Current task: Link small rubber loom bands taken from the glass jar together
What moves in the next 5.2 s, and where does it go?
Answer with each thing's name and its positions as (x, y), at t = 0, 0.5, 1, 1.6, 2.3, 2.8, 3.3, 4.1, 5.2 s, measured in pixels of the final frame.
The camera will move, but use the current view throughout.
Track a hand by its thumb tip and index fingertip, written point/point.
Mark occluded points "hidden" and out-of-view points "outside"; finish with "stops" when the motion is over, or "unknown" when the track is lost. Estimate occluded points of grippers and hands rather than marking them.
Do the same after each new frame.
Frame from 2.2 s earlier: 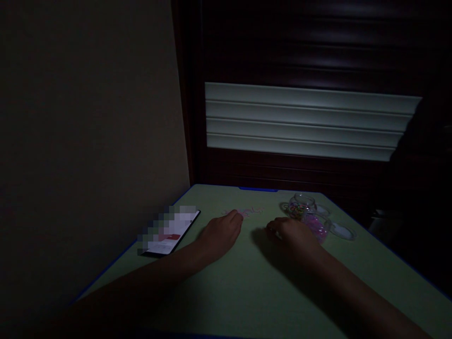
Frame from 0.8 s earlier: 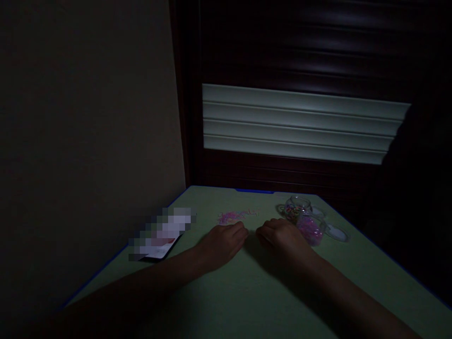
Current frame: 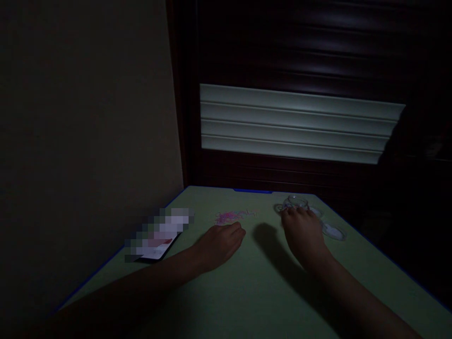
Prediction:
left hand: (240, 239)/(241, 240) (240, 239)/(241, 240) (240, 239)/(241, 241) (239, 238)/(240, 241) (218, 220)/(218, 223) (217, 223)/(216, 225) (216, 224)/(215, 226) (210, 225)/(214, 225) (216, 224)/(220, 223)
right hand: (291, 219)/(286, 219) (312, 215)/(310, 217) (315, 218)/(313, 219) (281, 226)/(279, 232) (268, 238)/(270, 245) stops

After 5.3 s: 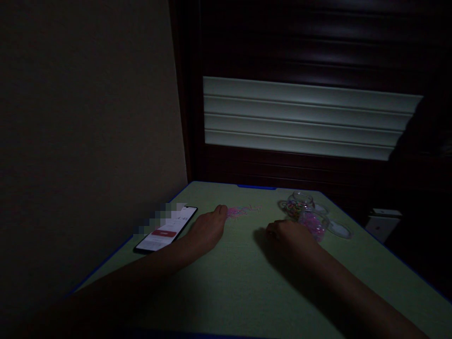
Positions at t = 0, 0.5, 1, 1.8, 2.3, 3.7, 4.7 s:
left hand: (221, 219)/(224, 218) (219, 221)/(225, 218) (221, 220)/(224, 217) (228, 218)/(227, 219) (235, 228)/(240, 225) (239, 232)/(243, 233) (239, 231)/(245, 230)
right hand: (273, 233)/(271, 239) (272, 234)/(272, 240) (271, 234)/(271, 240) (270, 232)/(270, 239) (258, 237)/(255, 234) (259, 238)/(258, 239) (262, 234)/(258, 234)

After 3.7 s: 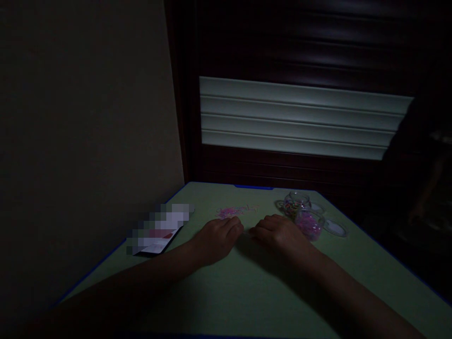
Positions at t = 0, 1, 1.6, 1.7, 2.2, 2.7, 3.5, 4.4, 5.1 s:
left hand: (236, 232)/(240, 233) (236, 232)/(242, 230) (236, 232)/(239, 231) (236, 232)/(238, 231) (241, 232)/(240, 229) (235, 230)/(238, 229) (230, 227)/(237, 223) unknown
right hand: (256, 238)/(254, 239) (259, 234)/(255, 235) (267, 229)/(265, 231) (274, 226)/(271, 227) (312, 210)/(309, 211) (319, 213)/(316, 215) (307, 211)/(305, 213) (268, 236)/(267, 242) (266, 236)/(265, 242)

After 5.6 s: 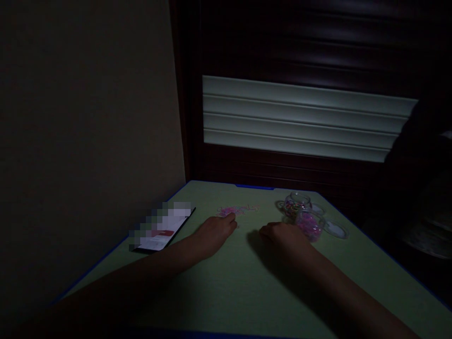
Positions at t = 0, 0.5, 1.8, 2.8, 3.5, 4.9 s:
small rubber loom band: (237, 226) (237, 227) (250, 228) (251, 227) hidden hidden
left hand: (228, 228)/(233, 229) (226, 229)/(233, 229) (240, 235)/(242, 235) (240, 235)/(242, 235) (238, 233)/(241, 233) (228, 222)/(228, 222)
right hand: (267, 236)/(266, 243) (266, 235)/(265, 242) (257, 233)/(254, 233) (262, 230)/(259, 234) (303, 214)/(301, 216) (275, 222)/(274, 228)

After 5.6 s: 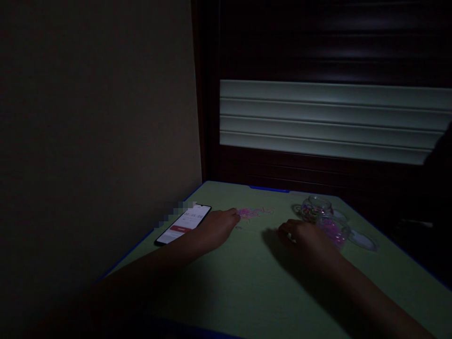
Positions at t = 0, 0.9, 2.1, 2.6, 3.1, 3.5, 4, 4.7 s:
left hand: (234, 222)/(237, 224) (232, 226)/(235, 228) (231, 225)/(233, 228) (242, 225)/(241, 228) (253, 231)/(254, 231) (257, 236)/(257, 235) stops
right hand: (283, 233)/(283, 242) (282, 232)/(282, 241) (281, 233)/(282, 242) (282, 233)/(280, 239) (279, 231)/(279, 237) (271, 239)/(270, 237) (272, 237)/(270, 241) (279, 236)/(278, 241)

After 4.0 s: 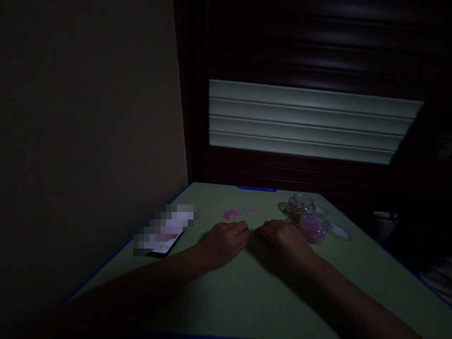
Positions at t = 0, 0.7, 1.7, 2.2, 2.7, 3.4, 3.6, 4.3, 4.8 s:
left hand: (247, 239)/(246, 239) (246, 237)/(246, 237) (246, 237)/(244, 238) (244, 236)/(242, 236) (236, 224)/(234, 226) (233, 224)/(232, 224) (239, 227)/(236, 227) (240, 224)/(236, 228) (238, 223)/(237, 227)

